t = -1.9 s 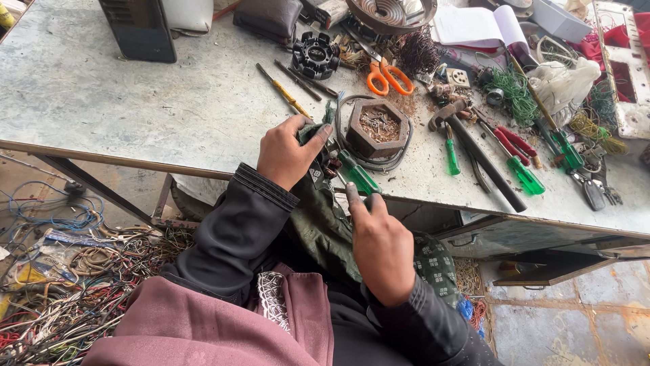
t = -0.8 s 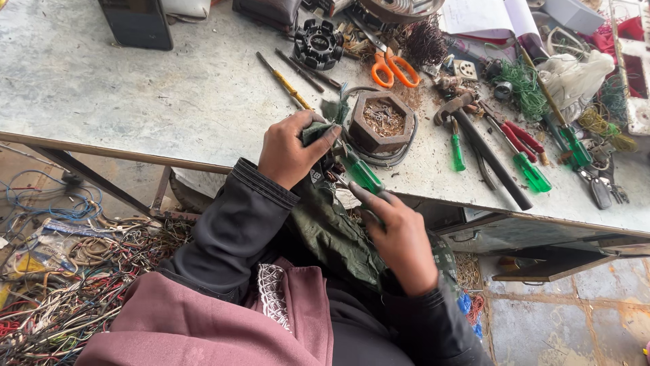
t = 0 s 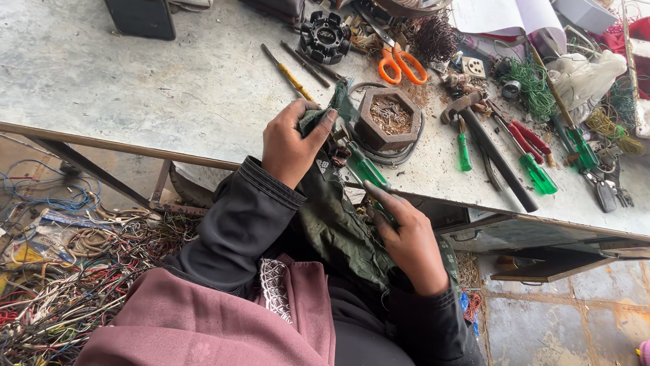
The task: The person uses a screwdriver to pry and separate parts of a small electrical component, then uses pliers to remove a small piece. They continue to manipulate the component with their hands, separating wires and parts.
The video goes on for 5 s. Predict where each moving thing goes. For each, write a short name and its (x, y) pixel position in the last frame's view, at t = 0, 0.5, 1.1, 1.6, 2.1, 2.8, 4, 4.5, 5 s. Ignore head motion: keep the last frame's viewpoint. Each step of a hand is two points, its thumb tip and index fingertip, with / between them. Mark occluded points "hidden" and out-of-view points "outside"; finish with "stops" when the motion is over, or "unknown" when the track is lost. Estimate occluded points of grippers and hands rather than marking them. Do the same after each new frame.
small green-handled screwdriver: (372, 200) (374, 208) (397, 200) (372, 193) (357, 168) (349, 162) (345, 178) (353, 157) (364, 161)
dark green cloth: (337, 219) (341, 220) (340, 223) (337, 220) (335, 218) (336, 232) (315, 227) (325, 235) (322, 241)
left hand: (334, 114)/(318, 118) (333, 114)/(317, 116) (334, 116)/(318, 117) (332, 113)/(316, 116) (333, 112)/(314, 117) (332, 115)/(313, 121) (333, 120)/(316, 117) (331, 129)/(318, 117) (334, 135)/(322, 122)
right hand: (370, 212)/(369, 181) (376, 222)/(369, 196) (394, 209)/(391, 189) (374, 208)/(370, 177) (372, 192)/(363, 168) (363, 176)/(357, 171) (352, 205)/(349, 198) (363, 170)/(360, 155) (366, 175)/(368, 154)

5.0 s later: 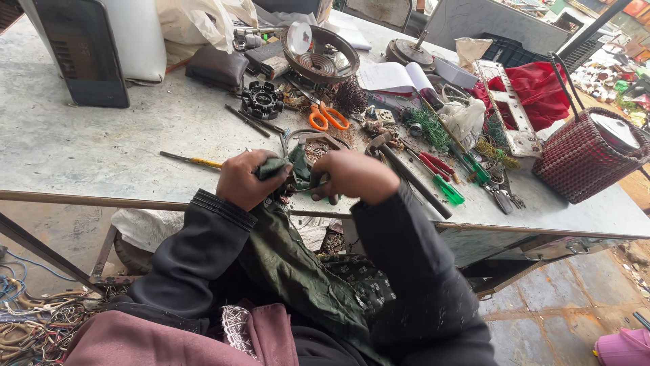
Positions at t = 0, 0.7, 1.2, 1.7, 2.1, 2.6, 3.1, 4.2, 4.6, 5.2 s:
small green-handled screwdriver: (315, 187) (305, 208) (314, 214) (326, 222) (318, 224) (325, 227) (321, 221) (304, 199) (311, 196) (321, 192)
dark green cloth: (288, 259) (288, 249) (296, 254) (297, 256) (301, 254) (302, 251) (301, 244) (298, 253) (290, 260) (302, 259)
small copper-wound electrical component: (286, 187) (288, 186) (292, 193) (295, 193) (295, 194) (295, 198) (295, 197) (296, 197) (294, 188) (294, 194)
right hand: (318, 197)/(317, 182) (320, 236)/(311, 207) (326, 230)/(318, 210) (331, 233)/(323, 212) (323, 234)/(318, 217) (329, 240)/(323, 217) (326, 236)/(323, 212) (320, 210)/(319, 212) (301, 209)/(304, 214) (321, 197)/(322, 189)

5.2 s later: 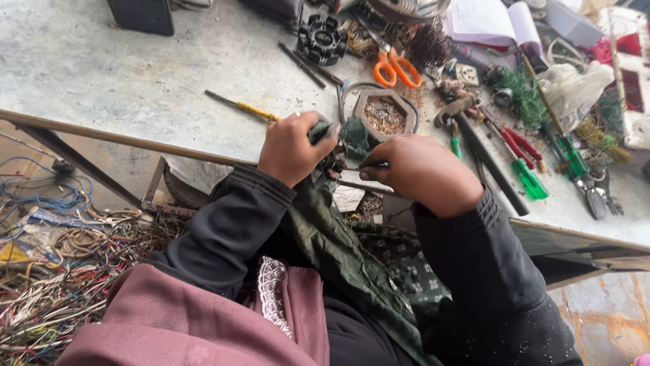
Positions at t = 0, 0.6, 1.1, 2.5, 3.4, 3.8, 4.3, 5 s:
small green-handled screwdriver: (368, 168) (380, 219) (436, 168) stops
dark green cloth: (333, 239) (320, 238) (326, 233) (322, 218) (322, 221) (326, 226) (316, 233) (304, 220)
small copper-wound electrical component: (334, 163) (332, 173) (331, 168) (330, 147) (327, 139) (328, 143) (320, 145) (299, 139)
left hand: (337, 130)/(319, 134) (339, 138)/(325, 130) (332, 131)/(320, 131) (317, 113)/(305, 116) (315, 118)/(301, 113) (318, 121)/(301, 113) (309, 116)/(294, 111) (247, 105)/(280, 103)
right hand: (366, 174)/(368, 164) (390, 234)/(383, 217) (426, 172)/(435, 154) (342, 154)/(335, 143) (338, 135)/(326, 137) (338, 132)/(327, 137) (333, 137)/(322, 140) (315, 155)/(320, 131)

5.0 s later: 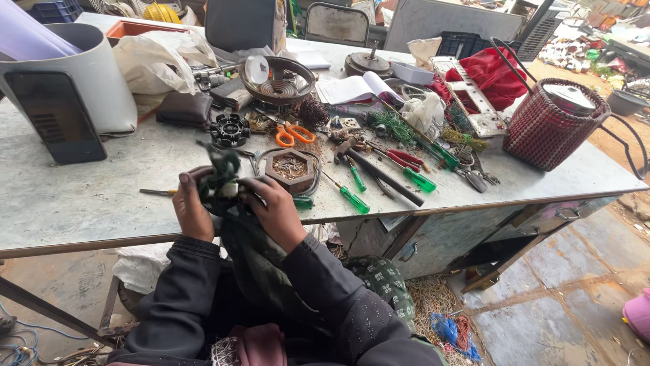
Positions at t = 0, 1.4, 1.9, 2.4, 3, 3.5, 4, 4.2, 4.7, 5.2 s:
dark green cloth: (254, 254) (267, 266) (264, 265) (265, 265) (264, 269) (265, 274) (269, 268) (271, 266) (270, 267) (267, 258)
small copper-wound electrical component: (231, 191) (251, 214) (247, 214) (250, 213) (250, 215) (252, 213) (253, 210) (256, 210) (257, 211) (253, 206)
left hand: (183, 177)/(210, 171) (229, 214)/(235, 191) (225, 220)/(236, 195) (240, 238)/(236, 189) (250, 243)/(234, 190) (250, 243)/(234, 186) (257, 239)/(235, 186) (258, 234)/(237, 186) (263, 234)/(240, 186) (260, 223)/(244, 186)
right hand: (245, 198)/(244, 180) (270, 222)/(260, 198) (269, 219)/(259, 196) (270, 220)/(257, 193) (270, 224)/(253, 199) (273, 220)/(257, 191) (264, 220)/(256, 198) stops

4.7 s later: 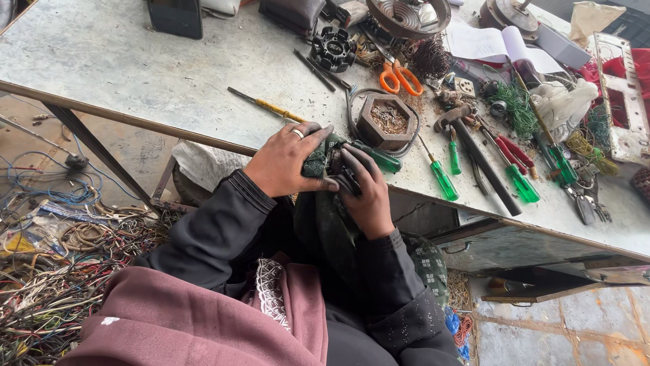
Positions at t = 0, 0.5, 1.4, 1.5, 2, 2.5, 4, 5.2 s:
dark green cloth: (329, 226) (330, 216) (331, 205) (332, 203) (331, 202) (333, 201) (341, 207) (338, 210)
small copper-wound electrical component: (336, 163) (334, 155) (338, 153) (339, 153) (341, 151) (339, 151) (331, 135) (328, 133)
left hand: (334, 190)/(326, 128) (335, 176)/(332, 130) (339, 170)/(337, 131) (339, 169)/(336, 131) (342, 166)/(339, 127) (341, 166)/(337, 127) (327, 141)/(321, 132) (328, 150)/(327, 133)
right hand: (339, 179)/(344, 150) (340, 173)/(341, 148) (341, 168)/(348, 145) (342, 168)/(348, 144) (344, 159)/(350, 137) (344, 169)/(346, 139) (346, 197)/(355, 191) (338, 147)/(336, 121)

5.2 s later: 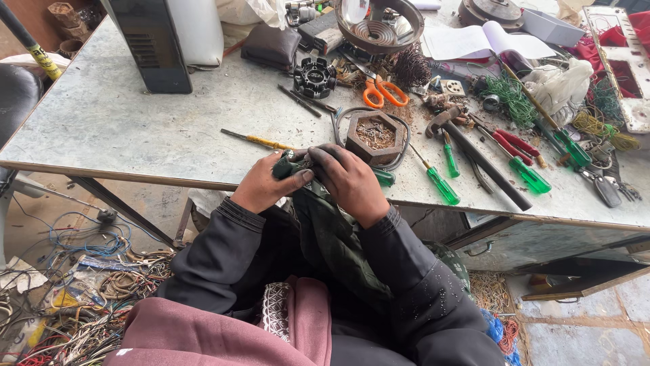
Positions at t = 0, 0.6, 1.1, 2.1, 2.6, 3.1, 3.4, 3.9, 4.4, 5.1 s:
small green-handled screwdriver: (432, 172) (432, 172) (429, 170) (344, 184) (342, 176) (338, 164) (348, 155) (351, 152) (354, 159) (442, 166)
dark green cloth: (331, 232) (330, 229) (337, 238) (322, 229) (322, 228) (323, 235) (337, 244) (337, 250) (344, 259) (347, 255)
small copper-wound electrical component: (308, 160) (313, 161) (321, 164) (318, 149) (326, 157) (330, 156) (332, 155) (332, 162) (339, 171) (334, 178)
left hand: (310, 176)/(310, 158) (314, 179)/(311, 154) (324, 187)/(308, 146) (307, 128)/(299, 140) (321, 135)/(308, 143) (321, 127)/(313, 138) (321, 131)/(311, 144) (325, 143)/(311, 156) (333, 165)/(319, 166) (327, 186)/(316, 175)
right hand: (319, 171)/(311, 148) (325, 183)/(327, 150) (425, 175)/(434, 161) (353, 210)/(350, 179) (354, 208)/(347, 178) (350, 195)/(344, 168) (355, 166)/(354, 164) (359, 158)/(360, 145) (366, 164)/(360, 155) (439, 186)/(447, 163)

